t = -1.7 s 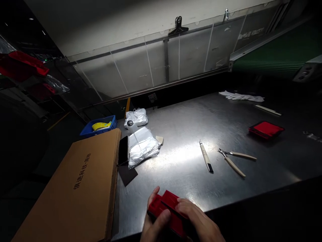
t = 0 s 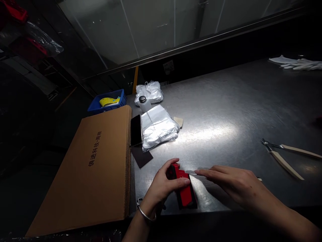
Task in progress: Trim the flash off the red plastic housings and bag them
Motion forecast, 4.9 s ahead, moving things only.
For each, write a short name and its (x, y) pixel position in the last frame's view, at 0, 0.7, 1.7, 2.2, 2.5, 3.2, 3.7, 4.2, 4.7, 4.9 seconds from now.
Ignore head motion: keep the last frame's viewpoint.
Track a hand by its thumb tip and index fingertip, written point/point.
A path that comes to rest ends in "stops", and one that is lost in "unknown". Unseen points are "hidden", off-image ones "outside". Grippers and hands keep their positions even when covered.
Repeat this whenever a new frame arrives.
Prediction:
red and black plastic housing: (183, 187) (183, 187) (184, 186) (183, 186) (183, 186) (183, 186) (198, 192) (211, 207) (217, 214) (218, 212)
cream-handled trimming knife: (220, 175) (221, 175) (222, 177) (223, 176) (226, 178) (233, 172) (234, 154) stops
left hand: (190, 181)/(180, 160) (190, 181)/(180, 160) (191, 181)/(180, 160) (191, 181)/(181, 160) (190, 181)/(180, 160) (188, 178)/(179, 162) (172, 186)/(170, 167) (213, 228)/(198, 219) (220, 234)/(208, 225) (221, 229)/(216, 224)
right hand: (213, 179)/(194, 173) (214, 177)/(194, 172) (214, 180)/(196, 172) (216, 178)/(197, 172) (218, 180)/(200, 169) (216, 168)/(204, 158) (213, 204)/(200, 185) (232, 237)/(208, 172) (225, 236)/(210, 178) (222, 234)/(214, 176)

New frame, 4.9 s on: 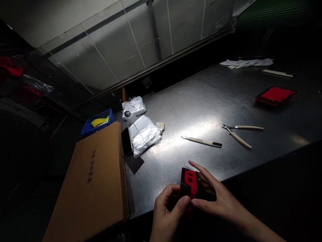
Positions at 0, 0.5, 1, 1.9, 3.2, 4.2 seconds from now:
red and black plastic housing: (189, 186) (184, 182) (185, 184) (187, 183) (187, 181) (189, 181)
left hand: (188, 194)/(188, 195) (186, 196)/(189, 199) (187, 198)/(191, 200) (187, 200)/(190, 199) (191, 196)/(183, 171) (193, 191)/(186, 169)
right hand: (192, 200)/(189, 162) (191, 185)/(184, 160) (189, 185)/(184, 163) (191, 198)/(186, 161) (197, 196)/(190, 159) (196, 191)/(190, 155)

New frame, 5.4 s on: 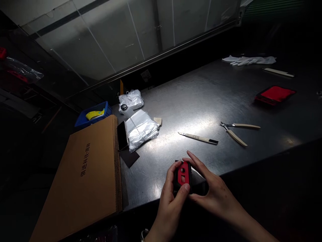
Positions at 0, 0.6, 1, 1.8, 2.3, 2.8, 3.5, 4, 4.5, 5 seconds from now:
red and black plastic housing: (185, 176) (186, 175) (186, 174) (187, 172) (186, 173) (187, 176) (187, 182) (187, 182) (191, 183) (190, 183)
left hand: (187, 181)/(181, 163) (177, 170)/(182, 164) (184, 166)/(183, 163) (189, 181)/(186, 165) (172, 168)/(173, 160) (177, 170)/(185, 175) (175, 183)/(174, 184) (177, 174)/(180, 180) (188, 188)/(186, 184) (184, 176)/(185, 186)
right hand: (190, 188)/(188, 153) (186, 188)/(188, 150) (186, 186)/(188, 149) (189, 184)/(189, 147) (185, 185)/(189, 146) (189, 187)/(192, 150) (191, 194)/(194, 160) (191, 193)/(194, 159) (193, 193)/(197, 159) (194, 194)/(198, 160)

